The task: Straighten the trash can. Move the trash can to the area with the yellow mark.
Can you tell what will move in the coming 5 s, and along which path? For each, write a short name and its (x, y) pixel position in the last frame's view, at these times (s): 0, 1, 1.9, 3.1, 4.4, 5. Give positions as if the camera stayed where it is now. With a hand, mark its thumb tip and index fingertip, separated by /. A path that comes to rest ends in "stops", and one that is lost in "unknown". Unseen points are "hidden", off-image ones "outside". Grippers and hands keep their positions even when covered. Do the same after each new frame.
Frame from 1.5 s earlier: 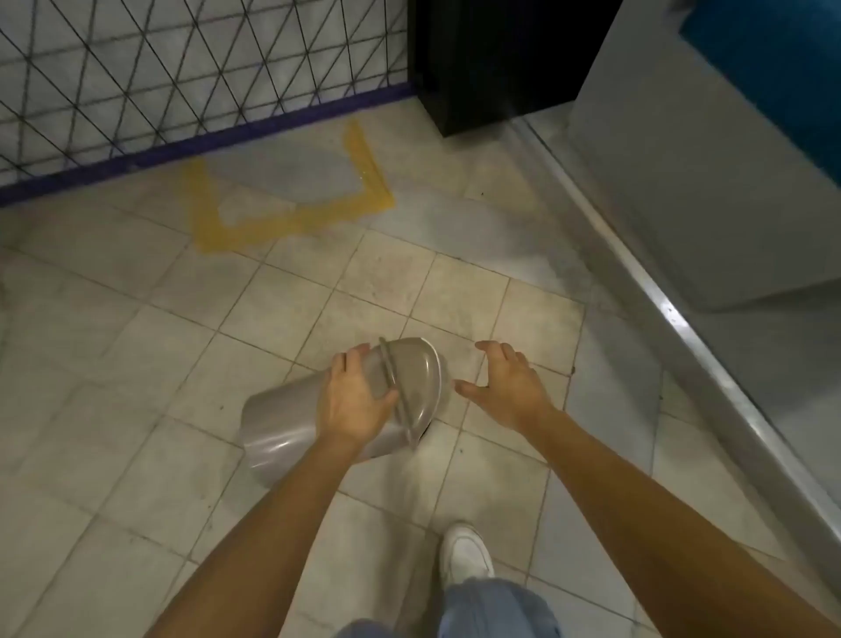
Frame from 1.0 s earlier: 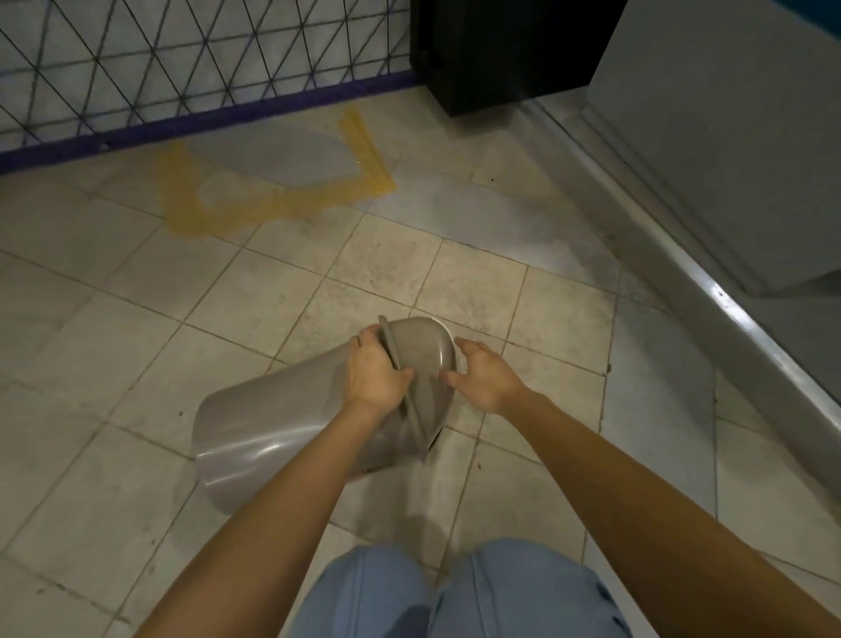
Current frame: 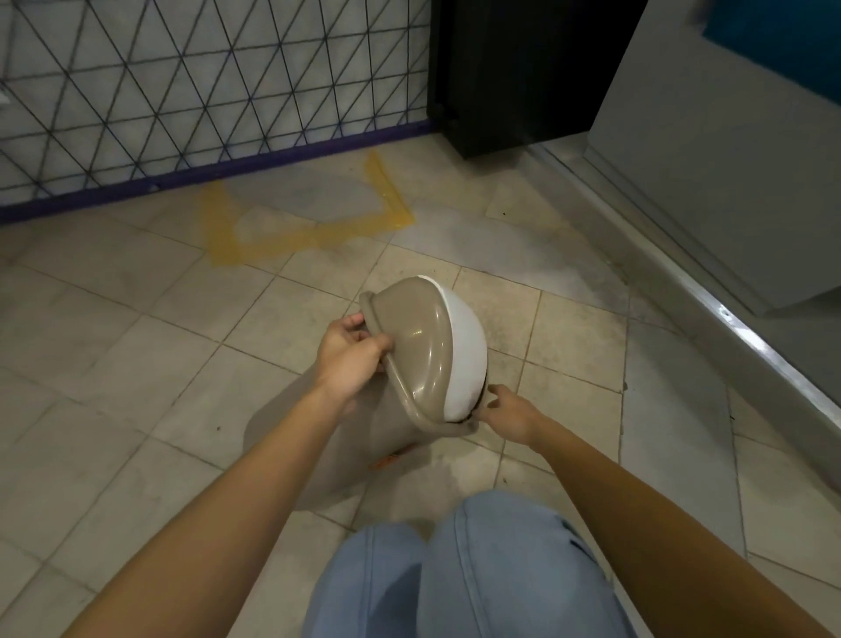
beige trash can with white swing lid: (378, 388) (388, 361) (378, 356) (354, 297) (297, 231) (293, 207)
left hand: (390, 344)/(373, 315) (322, 343)/(314, 319) (295, 357)/(283, 334) (342, 348)/(278, 287) (290, 278)/(231, 228) (284, 247)/(231, 200)
right hand: (467, 406)/(488, 385) (463, 356)/(479, 335) (433, 390)/(463, 313) (395, 344)/(411, 255) (331, 272)/(349, 197) (323, 244)/(340, 174)

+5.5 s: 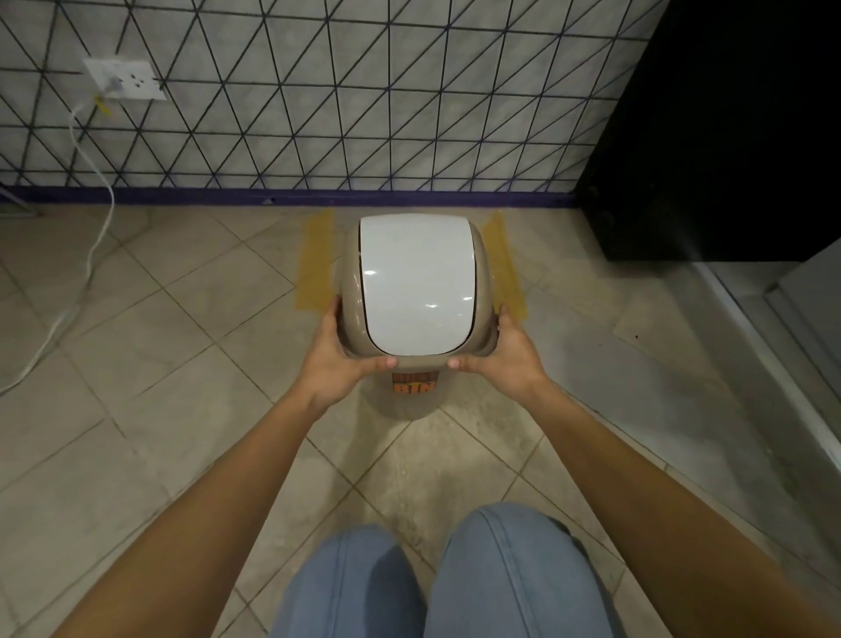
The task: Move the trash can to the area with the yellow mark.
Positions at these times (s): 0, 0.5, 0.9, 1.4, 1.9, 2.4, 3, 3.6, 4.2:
beige trash can with white swing lid: (415, 313) (420, 278) (421, 254) (417, 230) (418, 214) (417, 198) (417, 181) (414, 157) (416, 142)
left hand: (397, 363)/(355, 291) (407, 322)/(355, 262) (407, 294)/(355, 242) (404, 267)/(360, 216) (400, 249)/(365, 198) (408, 222)/(363, 175) (405, 206)/(365, 160) (402, 179)/(365, 136) (404, 159)/(370, 120)
right hand: (443, 362)/(480, 307) (447, 323)/(482, 269) (447, 296)/(476, 249) (443, 272)/(475, 230) (442, 252)/(468, 209) (441, 235)/(478, 181) (444, 216)/(473, 165) (438, 192)/(467, 145) (439, 169)/(464, 127)

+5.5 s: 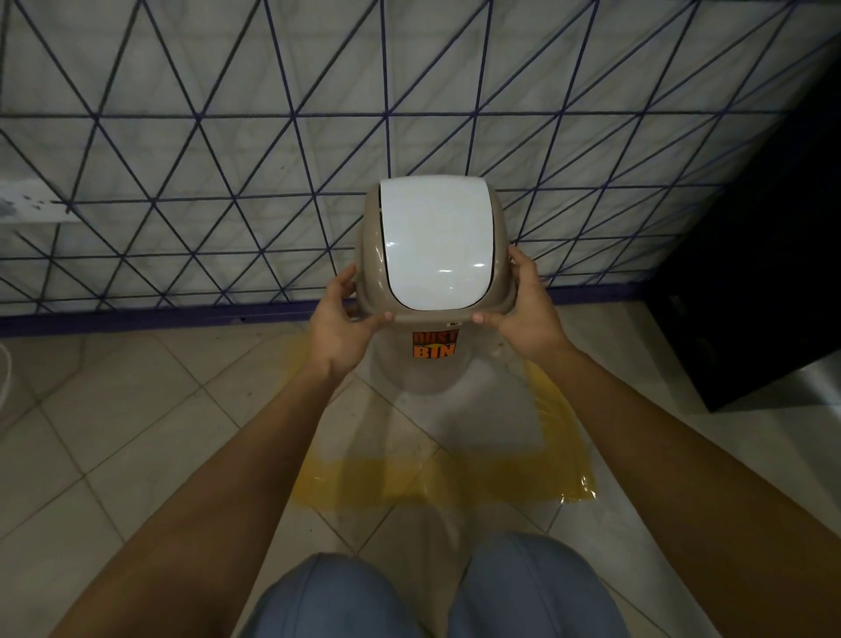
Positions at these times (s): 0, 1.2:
left hand: (390, 313)/(354, 263) (408, 319)/(363, 260)

